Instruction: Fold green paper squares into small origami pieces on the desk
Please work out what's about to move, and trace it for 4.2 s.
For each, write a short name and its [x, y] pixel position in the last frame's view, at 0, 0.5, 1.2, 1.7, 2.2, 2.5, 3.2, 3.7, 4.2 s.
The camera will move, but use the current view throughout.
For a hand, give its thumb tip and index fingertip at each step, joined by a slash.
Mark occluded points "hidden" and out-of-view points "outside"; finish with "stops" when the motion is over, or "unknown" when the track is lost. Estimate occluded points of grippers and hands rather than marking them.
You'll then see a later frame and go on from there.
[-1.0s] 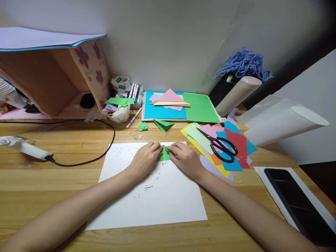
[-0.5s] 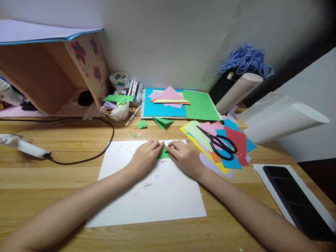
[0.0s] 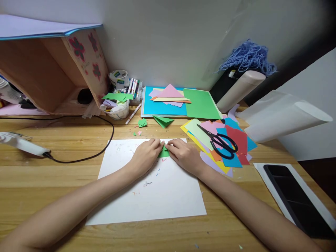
left hand: [159, 150]/[163, 145] [158, 151]/[163, 145] [157, 151]/[161, 148] [158, 152]/[163, 145] [157, 152]/[163, 146] [159, 148]/[158, 145] [160, 146]/[155, 145] [159, 149]/[162, 147] [160, 150]/[163, 149]
right hand: [170, 148]/[167, 148] [169, 149]/[167, 150] [169, 150]/[166, 150] [170, 150]/[173, 155] [173, 147]/[179, 156] [170, 149]/[168, 151] stops

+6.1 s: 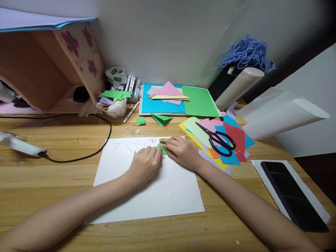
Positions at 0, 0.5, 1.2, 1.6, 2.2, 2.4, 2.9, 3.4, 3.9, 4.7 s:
left hand: [160, 154]/[159, 153] [161, 152]/[160, 146] [162, 152]/[161, 142] [159, 153]/[157, 149] [160, 147]/[155, 144] [159, 146]/[156, 145] [157, 148]/[159, 150] [161, 152]/[159, 155] [161, 149]/[156, 150] [160, 147]/[157, 148]
right hand: [166, 149]/[163, 149] [166, 146]/[163, 146] [167, 145]/[163, 140] [168, 144]/[164, 141] [165, 146]/[163, 142] [164, 146]/[164, 141] [168, 149]/[165, 152] [166, 152]/[165, 153] [166, 147]/[169, 149] [166, 146]/[170, 148]

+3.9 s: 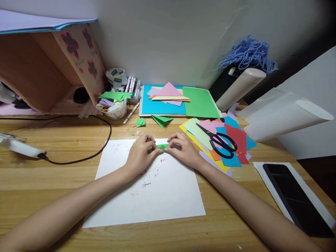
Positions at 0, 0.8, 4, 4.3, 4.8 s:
left hand: [162, 150]/[156, 152] [161, 149]/[157, 149] [173, 150]/[178, 140] [168, 142]/[169, 144] [167, 140]/[169, 144]
right hand: [166, 149]/[170, 151] [166, 148]/[171, 149] [171, 144]/[167, 144] [172, 142]/[168, 140] [172, 145]/[167, 140]

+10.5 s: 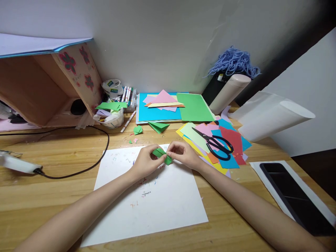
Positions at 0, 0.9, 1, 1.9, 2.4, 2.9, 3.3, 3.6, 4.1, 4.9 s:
left hand: [166, 155]/[163, 159] [165, 151]/[164, 152] [163, 148]/[164, 149] [162, 149]/[163, 149] [163, 150]/[163, 151] [164, 150]/[163, 153] [165, 151]/[164, 154] stops
right hand: [167, 154]/[168, 155] [168, 148]/[169, 150] [168, 148]/[169, 150] [167, 149]/[166, 148] [167, 150]/[167, 150] [167, 151]/[168, 152] [167, 151]/[168, 152] [167, 152]/[169, 153] [167, 154]/[168, 155] [168, 150]/[170, 152]

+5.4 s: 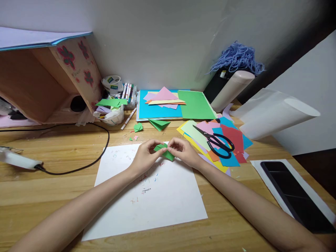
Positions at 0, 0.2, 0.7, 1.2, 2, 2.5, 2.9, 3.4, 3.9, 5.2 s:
left hand: [166, 149]/[165, 147] [163, 146]/[162, 144] [164, 147]/[163, 150] [166, 150]/[163, 153] [168, 151]/[167, 155] [166, 150]/[164, 154] [165, 150]/[164, 154] [165, 151]/[164, 155] [166, 151]/[164, 154] [166, 153]/[162, 157]

